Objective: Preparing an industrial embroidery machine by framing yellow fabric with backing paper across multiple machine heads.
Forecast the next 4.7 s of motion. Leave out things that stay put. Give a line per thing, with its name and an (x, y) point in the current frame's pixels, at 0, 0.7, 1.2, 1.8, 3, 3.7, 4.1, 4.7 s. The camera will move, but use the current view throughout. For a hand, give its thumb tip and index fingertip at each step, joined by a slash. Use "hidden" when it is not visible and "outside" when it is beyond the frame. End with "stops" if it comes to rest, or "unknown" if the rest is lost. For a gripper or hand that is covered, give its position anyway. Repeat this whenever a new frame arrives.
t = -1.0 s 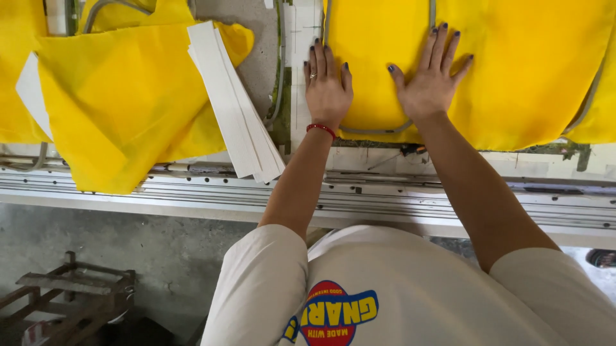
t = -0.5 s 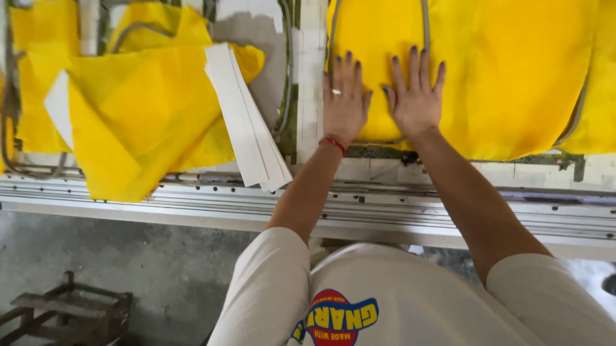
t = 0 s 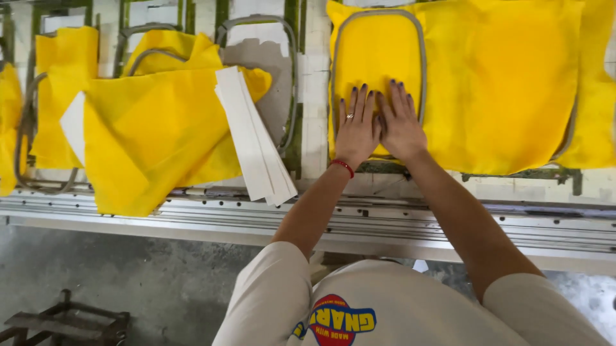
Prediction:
grey embroidery hoop: (378, 85) (378, 89) (381, 90) (381, 90) (381, 90) (389, 95) stops
yellow fabric piece: (454, 85) (454, 85) (454, 85) (454, 85) (454, 85) (453, 101) (449, 95) (397, 93)
left hand: (378, 118)/(375, 90) (334, 91)/(329, 95) (337, 71)/(335, 81) (325, 86)/(323, 93) (338, 99)/(331, 103) (478, 20)/outside (446, 1)/(472, 17) (397, 0)/(401, 3)
right hand: (378, 116)/(377, 91) (418, 72)/(434, 78) (425, 72)/(435, 75) (425, 70)/(434, 75) (424, 69)/(434, 76) (499, 181)/(543, 166) (512, 178)/(512, 170) (445, 180)/(442, 170)

